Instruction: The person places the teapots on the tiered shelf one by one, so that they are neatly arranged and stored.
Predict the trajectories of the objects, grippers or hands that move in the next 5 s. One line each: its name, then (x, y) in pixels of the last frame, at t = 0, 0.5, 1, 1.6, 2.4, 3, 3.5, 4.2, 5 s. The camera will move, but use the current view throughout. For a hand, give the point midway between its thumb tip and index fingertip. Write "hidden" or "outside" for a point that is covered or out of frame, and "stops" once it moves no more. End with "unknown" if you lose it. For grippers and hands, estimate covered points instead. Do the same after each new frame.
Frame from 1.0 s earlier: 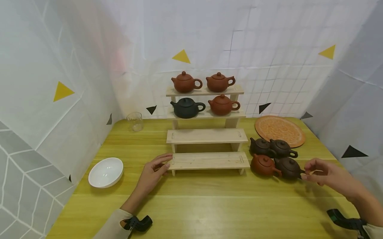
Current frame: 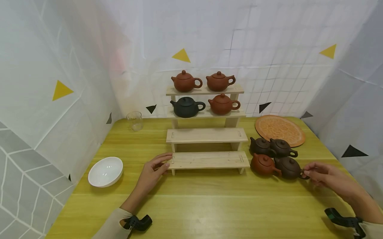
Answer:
round dark brown clay teapot: (289, 168) (290, 168) (289, 168) (291, 170) (296, 164) (293, 156) (286, 151) (278, 147) (263, 139)
right hand: (308, 171) (309, 172) (309, 173) (313, 173) (321, 167) (318, 160) (311, 154) (302, 148) (286, 138)

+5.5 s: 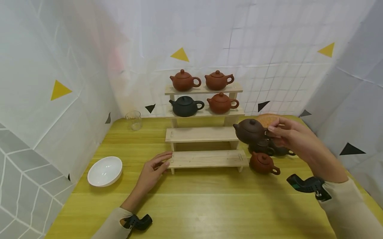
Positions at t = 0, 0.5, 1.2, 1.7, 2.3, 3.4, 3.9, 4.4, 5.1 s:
round dark brown clay teapot: (250, 131) (241, 129) (227, 125) (216, 123) (206, 124) (188, 129) stops
right hand: (273, 129) (261, 126) (249, 121) (237, 118) (226, 120) (206, 125) (204, 125) stops

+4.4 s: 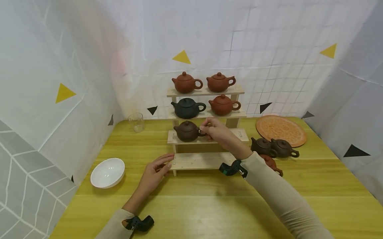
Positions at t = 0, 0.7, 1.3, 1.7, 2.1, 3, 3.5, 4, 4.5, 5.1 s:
right hand: (205, 128) (204, 128) (218, 127) (231, 126) (255, 126) (294, 134) (298, 142) (298, 147) stops

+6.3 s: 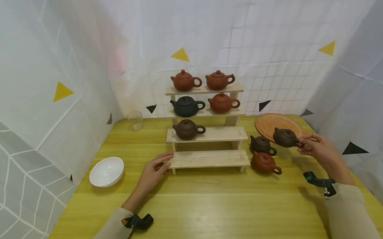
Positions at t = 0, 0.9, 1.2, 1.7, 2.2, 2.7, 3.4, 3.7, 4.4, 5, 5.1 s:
dark brown clay teapot: (285, 137) (284, 127) (279, 125) (270, 122) (258, 120) (246, 122) (231, 126) (228, 126) (223, 128) stops
right hand: (303, 139) (302, 128) (298, 125) (291, 121) (278, 117) (265, 117) (250, 121) (245, 122) (240, 124) stops

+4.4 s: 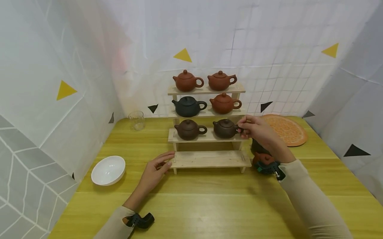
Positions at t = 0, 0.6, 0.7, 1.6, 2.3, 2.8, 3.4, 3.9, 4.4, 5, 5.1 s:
right hand: (242, 125) (241, 125) (241, 125) (261, 120) (278, 136) (279, 153) (282, 163) (281, 165) (282, 168) stops

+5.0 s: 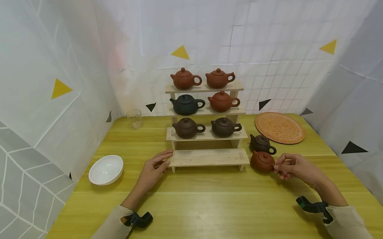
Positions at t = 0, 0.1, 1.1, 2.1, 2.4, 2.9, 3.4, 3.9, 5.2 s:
red clay teapot: (262, 161) (262, 161) (266, 159) (258, 149) (255, 146) (249, 142) (239, 141) (228, 141) (203, 147)
right hand: (280, 167) (280, 167) (285, 163) (278, 150) (276, 147) (270, 142) (260, 140) (250, 140) (222, 144)

